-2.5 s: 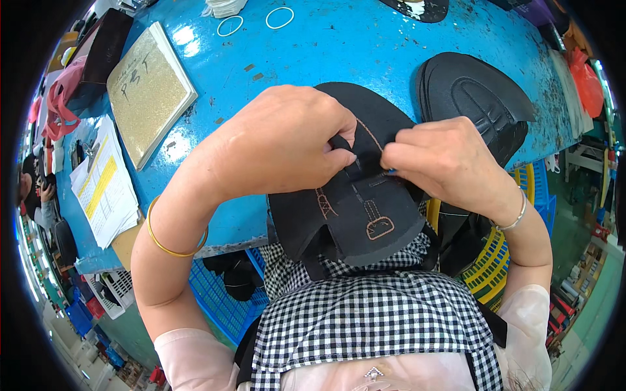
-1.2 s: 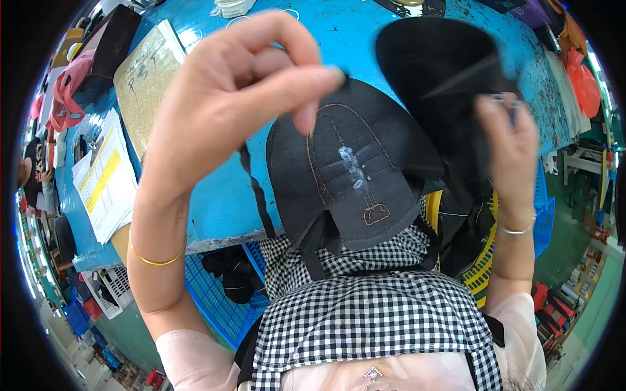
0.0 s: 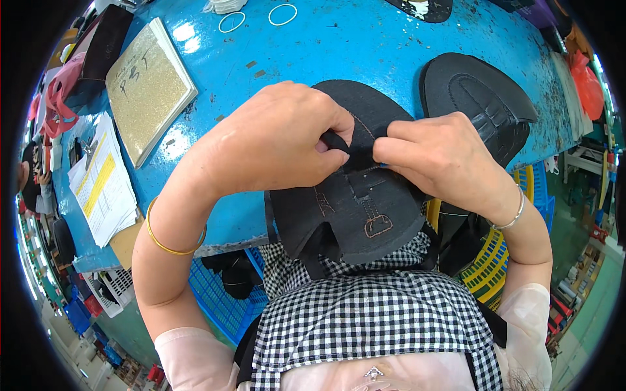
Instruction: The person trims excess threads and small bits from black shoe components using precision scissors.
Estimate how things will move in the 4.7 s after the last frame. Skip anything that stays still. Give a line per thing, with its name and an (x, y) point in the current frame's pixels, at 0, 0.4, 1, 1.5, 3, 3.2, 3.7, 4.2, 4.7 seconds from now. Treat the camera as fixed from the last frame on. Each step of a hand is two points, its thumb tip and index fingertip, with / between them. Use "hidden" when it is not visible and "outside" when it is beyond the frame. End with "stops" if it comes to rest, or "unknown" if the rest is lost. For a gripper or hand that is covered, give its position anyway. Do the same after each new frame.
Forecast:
blue-handled thread snips: (379, 166) (378, 147) (315, 209) (561, 133) (375, 148) (380, 167) (406, 138) (541, 131) (402, 200)
long black tape strip: (335, 143) (334, 142) (226, 154) (339, 159) (341, 135) (327, 110) (231, 184) (345, 160) (343, 150)
black shoe upper: hidden hidden hidden (352, 176) (352, 176) (352, 176) (343, 164) (475, 112) (475, 112)
left hand: (333, 152)/(331, 142) (329, 149)/(327, 140) (238, 26)/(265, 17) (354, 181)/(350, 174) (335, 142)/(332, 134) (336, 125)/(329, 122) (280, 66)/(292, 57) (356, 180)/(352, 173) (346, 163)/(341, 146)
right hand: (390, 166)/(392, 158) (371, 159)/(387, 137) (357, 199)/(350, 176) (556, 129)/(548, 118) (376, 160)/(392, 138) (376, 178)/(379, 151) (394, 148)/(392, 124) (537, 140)/(529, 125) (407, 197)/(411, 187)

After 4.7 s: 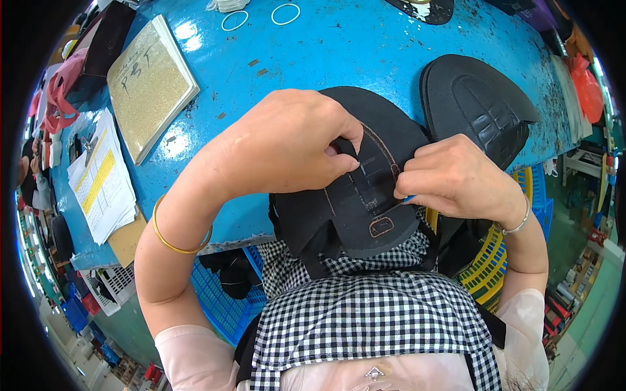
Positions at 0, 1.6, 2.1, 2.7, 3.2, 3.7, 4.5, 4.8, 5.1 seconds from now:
blue-handled thread snips: (403, 200) (543, 116) (482, 163) (392, 179) (386, 146) (320, 211) (422, 148) (449, 131) (483, 93)
long black tape strip: (345, 149) (260, 206) (349, 162) (349, 145) (343, 137) (249, 195) (287, 213) stops
black shoe upper: (358, 176) (483, 102) (478, 106) (478, 106) (478, 106) (478, 106) hidden hidden hidden
black shoe upper: hidden (360, 176) (360, 176) (360, 176) (360, 176) (360, 176) (475, 117) (483, 106) (505, 90)
left hand: (348, 162)/(343, 144) (351, 147)/(343, 139) (357, 174)/(348, 160) (346, 154)/(340, 140) (343, 149)/(340, 138) (267, 115)/(264, 105) (317, 207)/(320, 201) (312, 205)/(317, 202) (311, 204)/(318, 201)
right hand: (408, 197)/(413, 187) (527, 122)/(515, 104) (461, 164)/(459, 150) (395, 182)/(404, 170) (378, 160)/(392, 138) (355, 201)/(354, 178) (512, 119)/(513, 101) (447, 127)/(444, 99) (481, 93)/(479, 70)

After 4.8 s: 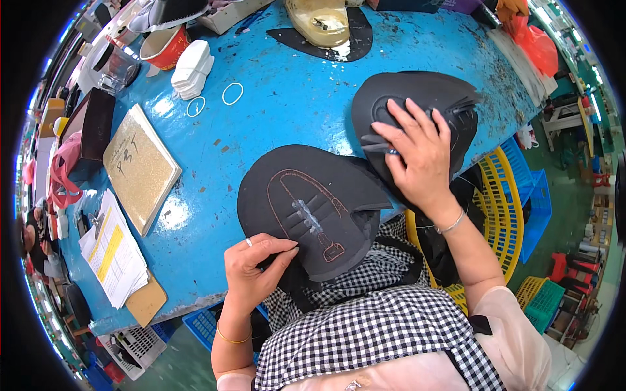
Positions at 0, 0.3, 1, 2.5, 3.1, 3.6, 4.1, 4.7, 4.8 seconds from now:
blue-handled thread snips: (393, 152) (419, 105) (395, 131) (329, 188) (331, 185) (295, 258) (432, 131) (393, 193) (355, 215)
long black tape strip: (268, 261) (265, 261) (289, 211) (292, 194) (288, 188) (225, 239) (223, 255) (309, 204) (308, 200)
black shoe upper: (413, 119) (433, 93) (400, 71) stops
black shoe upper: (307, 211) (307, 211) (307, 211) (307, 211) (307, 211) (307, 211) (384, 140) (402, 122) (402, 122)
left hand: (289, 250)/(291, 246) (287, 249)/(291, 245) (307, 222)/(302, 217) (290, 203)/(291, 192) (292, 197)/(294, 185) (244, 162)/(247, 158) (266, 184)/(264, 178) (314, 216)/(310, 207) (312, 209)/(306, 197)
right hand: (392, 150)/(380, 126) (417, 105)/(408, 85) (389, 144)/(387, 133) (328, 201)/(336, 178) (325, 201)/(334, 180) (323, 239)/(317, 222) (406, 163)/(402, 145) (389, 195)/(384, 185) (363, 213)/(363, 205)

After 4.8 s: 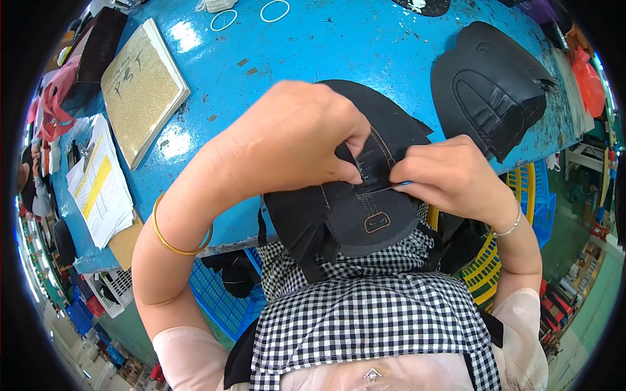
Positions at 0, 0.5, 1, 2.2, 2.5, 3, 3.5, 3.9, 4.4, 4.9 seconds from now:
blue-handled thread snips: (396, 185) (381, 162) (373, 142) (535, 118) (383, 183) (365, 160) (365, 141) (329, 224) (378, 170) (317, 212)
long black tape strip: (345, 153) (339, 139) (332, 130) (331, 164) (323, 153) (317, 143) (309, 132) (221, 173) (226, 193) (222, 190)
left hand: (348, 165)/(343, 150) (339, 150)/(335, 137) (330, 142)/(329, 131) (342, 182)/(341, 173) (330, 166)/(322, 151) (324, 158)/(318, 146) (319, 146)/(315, 137) (246, 66)/(255, 71) (243, 82)/(266, 73) (187, 58)/(223, 28)
right hand: (405, 184)/(409, 176) (388, 161)/(396, 153) (373, 151)/(390, 133) (525, 124)/(518, 106) (398, 183)/(398, 172) (379, 158)/(381, 145) (367, 160)/(377, 132) (350, 215)/(342, 185) (361, 184)/(360, 171) (346, 197)/(347, 183)

